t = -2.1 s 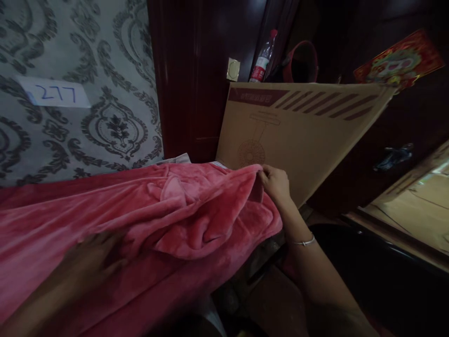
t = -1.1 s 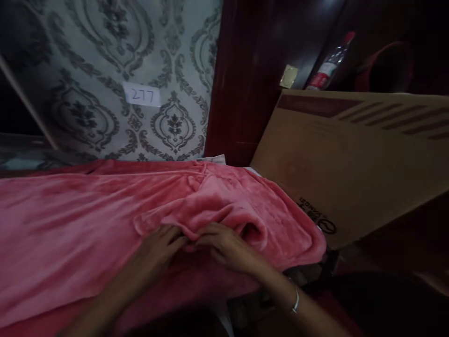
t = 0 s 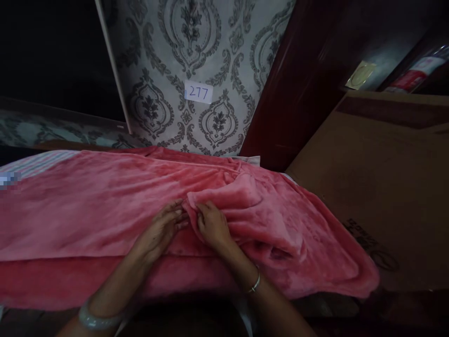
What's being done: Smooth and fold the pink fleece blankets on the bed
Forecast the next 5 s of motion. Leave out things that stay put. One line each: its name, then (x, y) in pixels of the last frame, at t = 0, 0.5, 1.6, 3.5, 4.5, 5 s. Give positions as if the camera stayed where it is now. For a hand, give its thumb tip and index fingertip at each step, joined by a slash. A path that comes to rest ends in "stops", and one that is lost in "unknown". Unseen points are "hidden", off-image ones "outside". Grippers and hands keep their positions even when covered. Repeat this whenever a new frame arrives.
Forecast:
pink fleece blanket: (161, 206) (159, 205) (206, 193) (252, 203) (241, 188) (215, 201)
left hand: (184, 212)/(184, 202) (197, 210)/(199, 196) (237, 223)/(244, 222) (336, 136)/(343, 130) (325, 181)/(330, 167) (253, 170)/(253, 171)
right hand: (199, 214)/(192, 209) (200, 218)/(193, 210) (344, 175)/(337, 173) unknown

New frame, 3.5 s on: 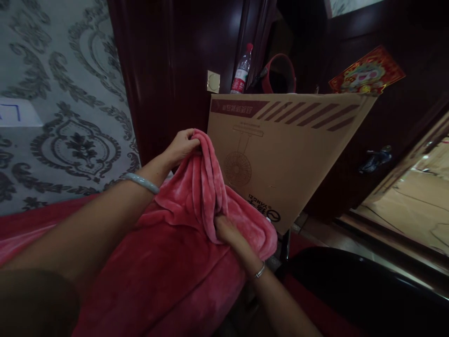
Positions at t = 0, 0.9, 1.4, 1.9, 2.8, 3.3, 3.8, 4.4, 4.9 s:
pink fleece blanket: (147, 253) (128, 239) (114, 267) (113, 265) (66, 295) (39, 314) (48, 314) outside outside
left hand: (200, 144)/(204, 138) (224, 179)/(225, 165) (158, 198)/(162, 198) (128, 209)/(122, 215) (141, 330)/(152, 304) unknown

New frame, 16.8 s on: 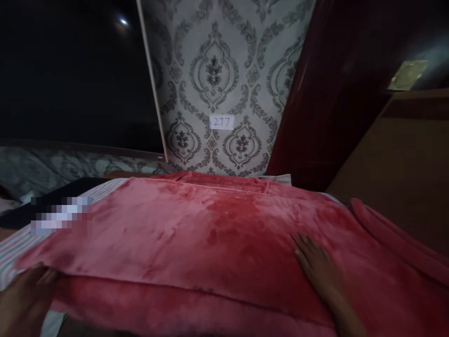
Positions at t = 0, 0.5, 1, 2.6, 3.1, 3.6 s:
pink fleece blanket: hidden hidden (228, 235) (252, 234) (253, 241) (252, 246)
right hand: (296, 250)/(290, 237) (297, 254)/(290, 237) (278, 229)/(267, 213) (240, 177)/(240, 180) (241, 187)/(243, 188) (251, 195)/(251, 194)

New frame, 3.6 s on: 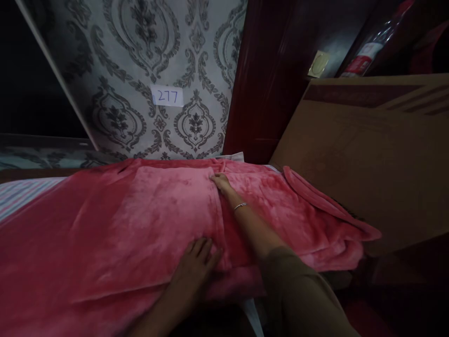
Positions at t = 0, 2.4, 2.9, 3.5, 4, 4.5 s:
pink fleece blanket: (214, 225) (178, 232) stops
right hand: (208, 179)/(209, 178) (73, 195)/(80, 187) (146, 202)/(147, 188) (222, 197)/(223, 188) (267, 193)/(271, 189) (257, 174)/(260, 175)

